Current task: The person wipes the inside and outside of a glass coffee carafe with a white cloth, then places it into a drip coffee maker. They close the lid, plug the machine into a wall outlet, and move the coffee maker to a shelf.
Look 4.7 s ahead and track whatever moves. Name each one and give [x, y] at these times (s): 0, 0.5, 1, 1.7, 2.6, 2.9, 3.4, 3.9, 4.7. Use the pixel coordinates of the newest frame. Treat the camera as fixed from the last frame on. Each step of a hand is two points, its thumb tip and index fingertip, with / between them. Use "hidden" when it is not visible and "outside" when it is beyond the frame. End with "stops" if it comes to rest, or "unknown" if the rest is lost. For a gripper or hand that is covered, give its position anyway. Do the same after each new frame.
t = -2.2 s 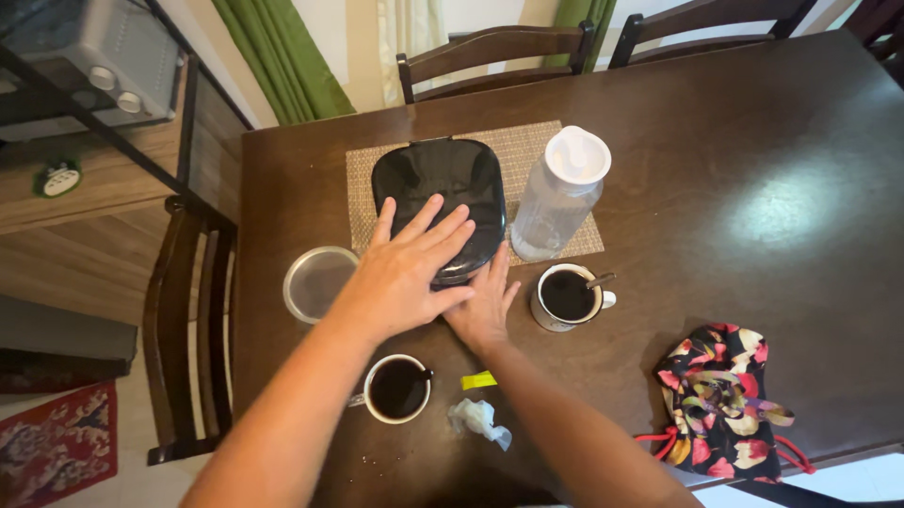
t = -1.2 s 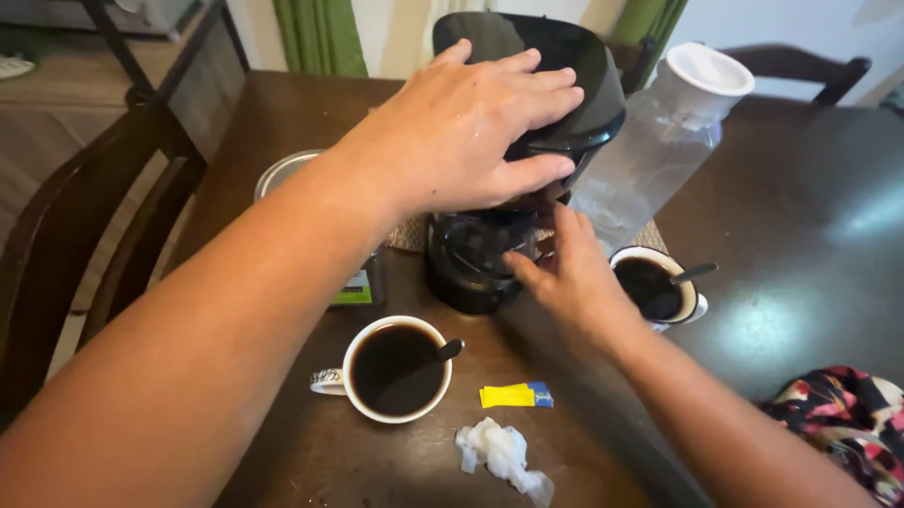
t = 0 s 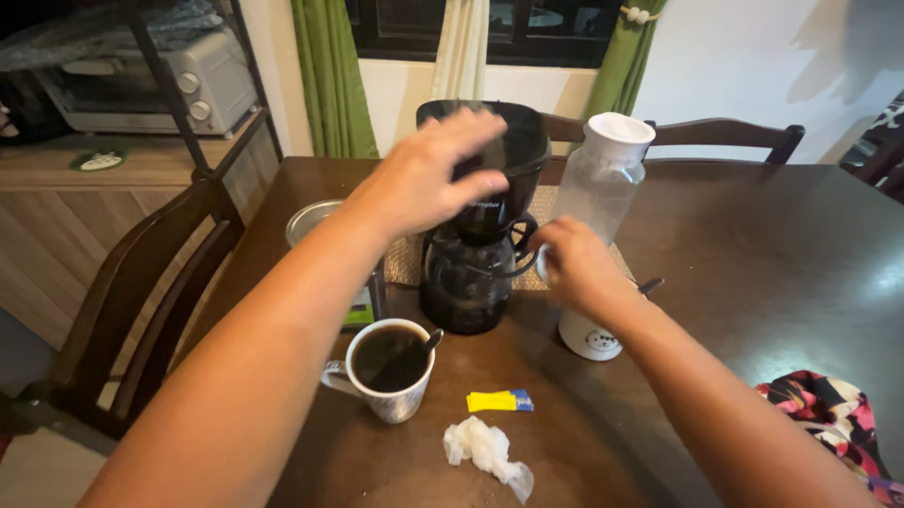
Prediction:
black power cord with plug: [542, 254] [540, 243] [420, 201] [426, 202] [368, 135] [446, 33] [409, 37] [284, 98] outside
left hand: [497, 179]/[491, 122] [400, 166]/[409, 175] [414, 185]/[412, 192] [429, 205]/[426, 208] [396, 138]/[391, 142] [519, 42]/[497, 45] [454, 53]/[454, 59] [331, 90]/[337, 94] outside
right hand: [544, 255]/[531, 247] [549, 244]/[546, 246] [534, 262]/[528, 264] [545, 244]/[537, 247] [557, 262]/[564, 248] [576, 208]/[592, 161] [556, 23]/[554, 21] [462, 43]/[438, 30] outside/[368, 3]

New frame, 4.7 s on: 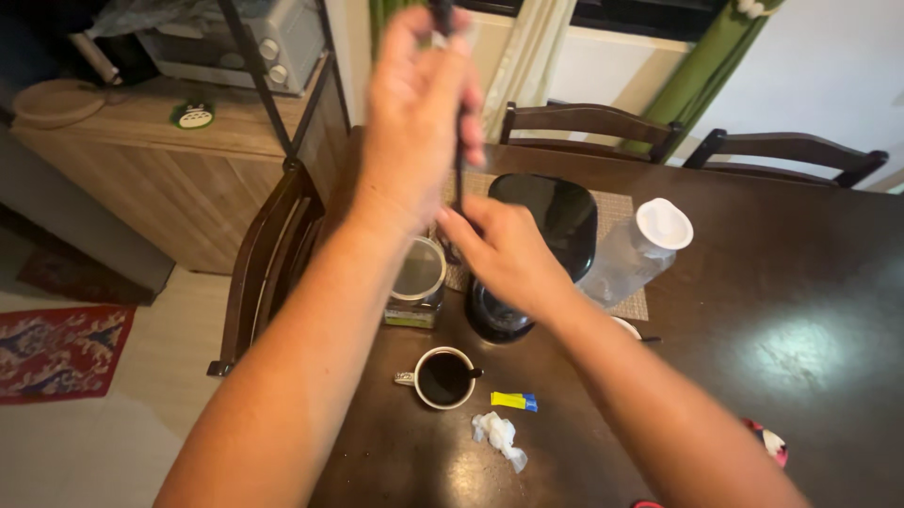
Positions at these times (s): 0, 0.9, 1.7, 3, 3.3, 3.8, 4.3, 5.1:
black power cord with plug: [444, 14] [672, 284] [621, 224] [558, 343] [544, 356] [536, 384] [540, 381] [544, 311]
left hand: [465, 43]/[466, 24] [681, 371]/[688, 352] [673, 288]/[660, 277] [569, 295]/[564, 241] [567, 294]/[563, 243] [556, 309]/[553, 253] [550, 309]/[554, 263] [553, 311]/[560, 268]
right hand: [440, 213]/[457, 227] [597, 397]/[611, 371] [666, 321]/[663, 311] [580, 258]/[587, 241] [570, 280]/[569, 260] [563, 321]/[583, 288] [555, 293]/[575, 276] [528, 331]/[555, 306]

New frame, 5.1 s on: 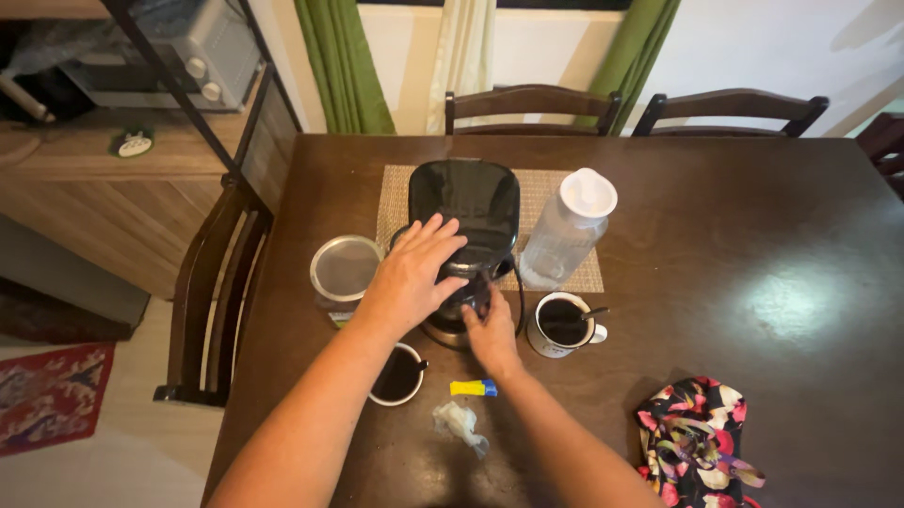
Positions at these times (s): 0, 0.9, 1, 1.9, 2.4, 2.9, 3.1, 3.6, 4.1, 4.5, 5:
black drip coffee maker with glass carafe: [463, 243] [463, 243] [463, 243] [455, 227] [459, 231] [452, 233] [450, 231] [448, 221] [442, 143] [324, 53] outside
black power cord with plug: [480, 286] [516, 288] [519, 286] [514, 272] [476, 302] [437, 333] [438, 333] [457, 325] [480, 268] [420, 213] [225, 194]
left hand: [461, 282]/[460, 239] [468, 243]/[463, 212] [477, 246]/[471, 212] [483, 260]/[475, 217] [430, 180]/[417, 180] [423, 187]/[425, 191] [419, 187]/[423, 193] [409, 168]/[420, 179] [374, 69]/[406, 85] outside outside
right hand: [465, 308]/[491, 280] [488, 329]/[505, 325] [493, 322]/[507, 322] [495, 277]/[520, 258] [506, 265]/[497, 259] [506, 269]/[496, 263] [513, 267]/[497, 265] [518, 255]/[493, 248] [533, 169]/[487, 163] [454, 64]/[416, 63] outside/[6, 103]

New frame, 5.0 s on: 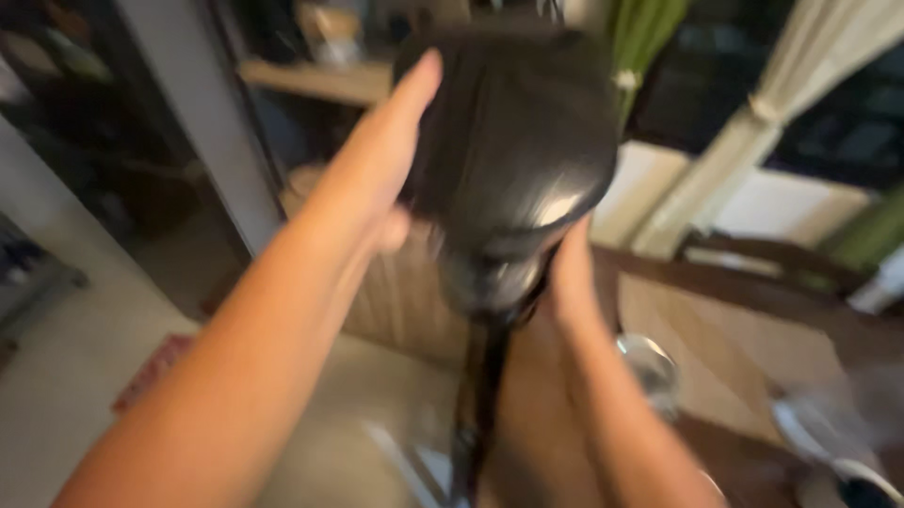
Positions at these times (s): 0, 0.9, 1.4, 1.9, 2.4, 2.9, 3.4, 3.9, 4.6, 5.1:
black drip coffee maker with glass carafe: [504, 162] [328, 58] outside outside outside [390, 1] outside outside outside [409, 3]
black power cord with plug: [626, 285] [363, 189] [390, 116] [386, 107] [393, 114] [426, 117] [434, 112] [427, 86] [440, 19] [430, 111]
left hand: [435, 57]/[489, 84] outside outside outside outside outside outside outside outside outside
right hand: [589, 205]/[546, 188] [391, 106]/[383, 100] [420, 43]/[414, 37] [445, 16]/[441, 19] [440, 32]/[431, 43] [468, 69]/[466, 68] [468, 85]/[469, 82] [413, 82]/[417, 76] [424, 14]/[451, 1] [444, 40]/[457, 40]

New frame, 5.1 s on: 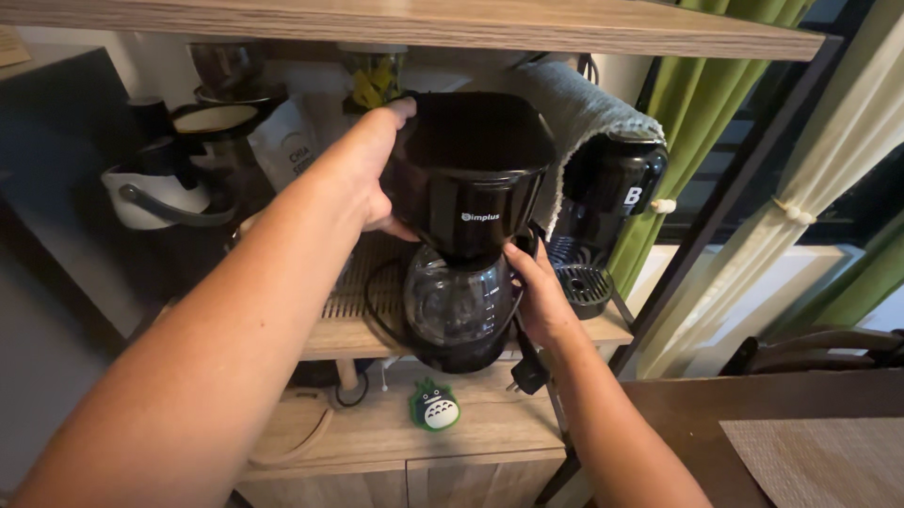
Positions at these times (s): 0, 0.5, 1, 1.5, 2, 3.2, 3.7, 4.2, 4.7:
black drip coffee maker with glass carafe: [469, 226] [469, 220] [469, 224] [464, 200] [473, 177] [460, 187] [453, 173] [456, 176] [452, 168]
black power cord with plug: [530, 374] [537, 373] [530, 365] [525, 355] [512, 297] [507, 271] [507, 271] [507, 271] [490, 289]
grey cloth cover: [586, 113] [586, 113] [586, 113] [586, 113] [586, 113] [566, 132] [550, 120] [580, 123] [580, 123]
left hand: [415, 100]/[440, 137] [380, 103]/[421, 160] [423, 218]/[403, 181] [412, 167]/[406, 164] [435, 142]/[415, 133] [423, 166]/[419, 163] [436, 165]/[408, 146] [455, 188]/[412, 153] [444, 179]/[403, 151]
right hand: [512, 249]/[511, 231] [518, 245]/[504, 237] [518, 234]/[502, 230] [521, 201]/[501, 197] [514, 169]/[489, 169] [572, 147]/[589, 118] [553, 131]/[579, 100] [488, 231]/[509, 192] [479, 296]/[491, 268]

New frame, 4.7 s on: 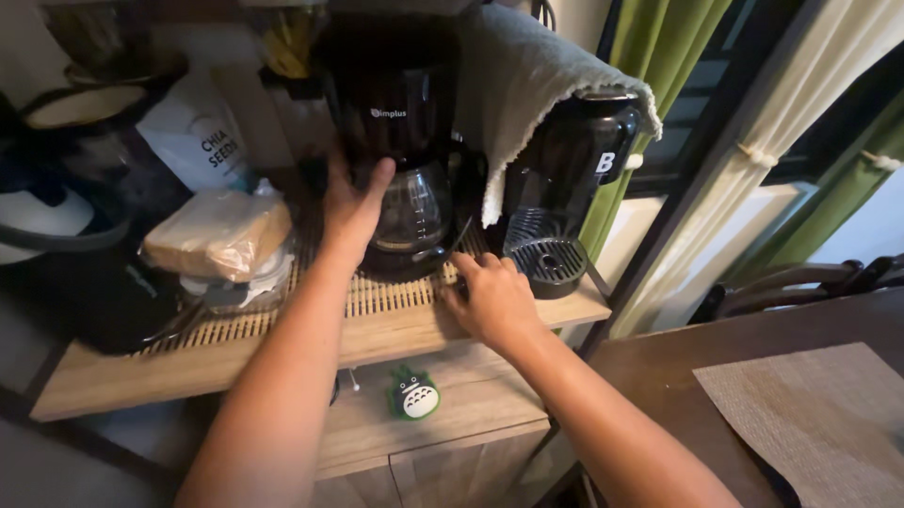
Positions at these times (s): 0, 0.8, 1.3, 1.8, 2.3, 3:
black power cord with plug: [459, 286] [451, 249] [459, 222] [480, 266] [491, 272] [504, 282]
left hand: [390, 165]/[338, 135] [391, 171]/[355, 135] [381, 161]/[349, 134] [415, 223]/[347, 177] [430, 245]/[356, 196] [449, 278]/[399, 251]
right hand: [449, 295]/[458, 261] [398, 286]/[460, 254] [408, 270]/[457, 239] [475, 299]/[466, 274] [506, 317]/[487, 279] outside

